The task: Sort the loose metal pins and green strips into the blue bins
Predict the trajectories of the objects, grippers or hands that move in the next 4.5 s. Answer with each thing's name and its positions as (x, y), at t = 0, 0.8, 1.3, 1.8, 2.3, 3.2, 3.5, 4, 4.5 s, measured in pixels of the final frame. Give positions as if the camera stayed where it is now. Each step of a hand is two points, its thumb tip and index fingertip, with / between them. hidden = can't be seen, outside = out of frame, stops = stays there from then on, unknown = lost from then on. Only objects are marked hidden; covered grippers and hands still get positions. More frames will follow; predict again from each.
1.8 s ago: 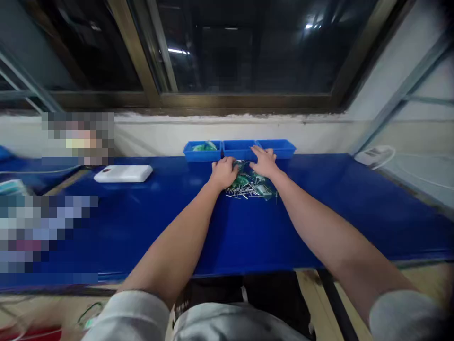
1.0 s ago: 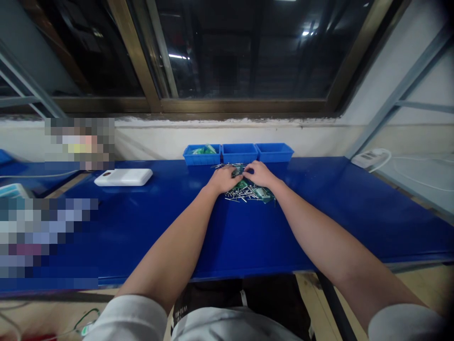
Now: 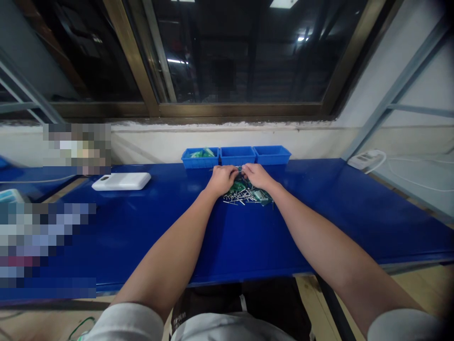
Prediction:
thin metal pin: (240, 169) (250, 158) hidden hidden hidden hidden hidden hidden hidden
right hand: (243, 166)/(242, 175) (253, 166)/(247, 156) (248, 172)/(247, 154) (255, 168)/(250, 166) (258, 169)/(267, 168) (251, 174)/(251, 176) (245, 168)/(243, 171) (239, 165)/(242, 175) (241, 165)/(241, 168)

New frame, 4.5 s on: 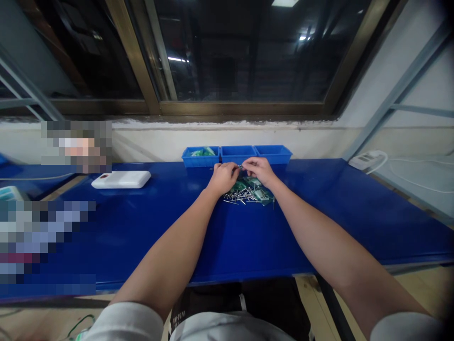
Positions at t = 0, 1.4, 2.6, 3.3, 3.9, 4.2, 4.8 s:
small clear packet of green strips: hidden (252, 181) (244, 169) (240, 168) (242, 165) (242, 164) (197, 153)
left hand: (239, 170)/(240, 170) (238, 174)/(235, 170) (242, 173)/(243, 168) (228, 168)/(236, 169) (237, 170)/(235, 155) (238, 167)/(240, 159) (213, 163)/(202, 150)
right hand: (242, 164)/(242, 167) (246, 178)/(250, 173) (240, 170)/(243, 164) (245, 171)/(242, 171) (243, 163)/(246, 164) (245, 161)/(247, 162) (247, 162)/(248, 166)

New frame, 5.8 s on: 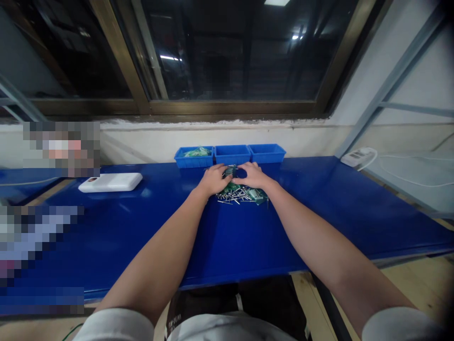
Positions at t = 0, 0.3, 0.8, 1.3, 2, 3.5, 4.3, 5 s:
small clear packet of green strips: (230, 171) (230, 171) (233, 175) (232, 164) (234, 165) (191, 147) (190, 153) hidden
left hand: (231, 175)/(229, 170) (232, 179)/(236, 174) (237, 183)/(239, 175) (232, 172)/(231, 168) (232, 170)/(231, 166) (207, 160)/(193, 148) (221, 164)/(218, 155) (243, 195)/(239, 179)
right hand: (232, 180)/(236, 168) (234, 173)/(237, 174) (238, 173)/(240, 175) (235, 169)/(240, 166) (234, 172)/(238, 166) (238, 169)/(238, 165) (247, 184)/(246, 178) (249, 195)/(246, 186)

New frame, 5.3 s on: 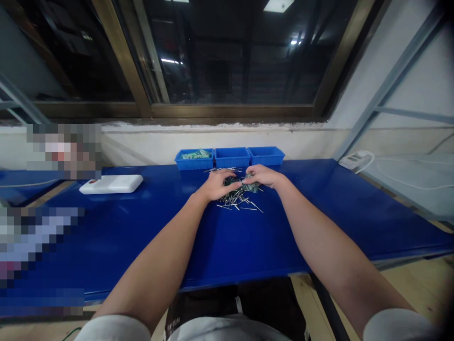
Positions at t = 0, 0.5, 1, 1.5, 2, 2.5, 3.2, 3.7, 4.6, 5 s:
clear packet of green strips with white label: (250, 184) (240, 171) (234, 173) (237, 173) (239, 169) (236, 169) (229, 162) (195, 150) (196, 154) hidden
left hand: (241, 185)/(238, 177) (237, 174)/(234, 176) (226, 171)/(232, 170) (223, 170)/(233, 168) (233, 172)/(236, 167) (232, 170)/(233, 160) (226, 165)/(225, 162) (204, 158)/(194, 147) (210, 165)/(206, 155) (233, 173)/(232, 178)
right hand: (242, 184)/(247, 178) (237, 167)/(241, 163) (238, 176)/(237, 170) (242, 174)/(243, 172) (240, 174)/(241, 168) (236, 168)/(240, 170) (239, 165)/(239, 167) (238, 170)/(238, 171) (236, 197)/(231, 181) (235, 183)/(233, 183)

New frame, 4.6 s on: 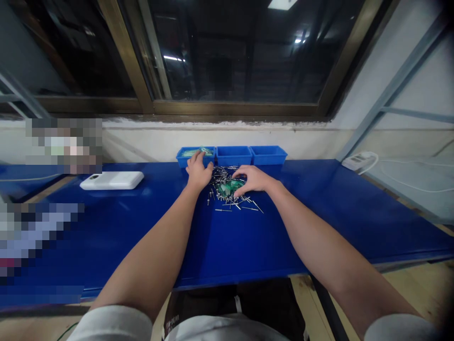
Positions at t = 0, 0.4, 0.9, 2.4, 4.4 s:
glossy packet of dark green strips: (236, 186) (234, 183) (241, 168) (234, 165) (198, 152)
left hand: (212, 164)/(208, 153) (234, 171)/(233, 177) (234, 170)/(231, 162) (236, 171)/(232, 160) (206, 153)/(198, 148)
right hand: (237, 195)/(232, 179) (236, 182)/(234, 182) (242, 159)/(243, 167) (236, 168)/(243, 168) (241, 168)/(243, 173)

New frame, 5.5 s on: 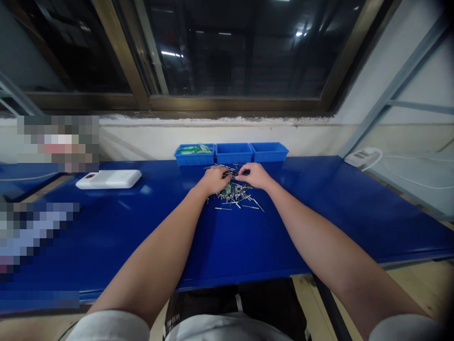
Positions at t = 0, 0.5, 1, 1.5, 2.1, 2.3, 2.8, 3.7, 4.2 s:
left hand: (232, 176)/(232, 172) (233, 170)/(233, 172) (232, 169)/(232, 170) (230, 166)/(229, 164) (215, 167)/(215, 169) (216, 168)/(216, 171) (219, 171)/(220, 172) (235, 171)/(237, 166) (234, 169)/(235, 171)
right hand: (236, 178)/(239, 177) (238, 164)/(242, 175) (237, 167)/(239, 173) (243, 163)/(242, 163) (258, 160)/(261, 147) (258, 163)/(262, 149) (241, 168)/(243, 168) (237, 167)/(235, 170) (237, 165)/(237, 167)

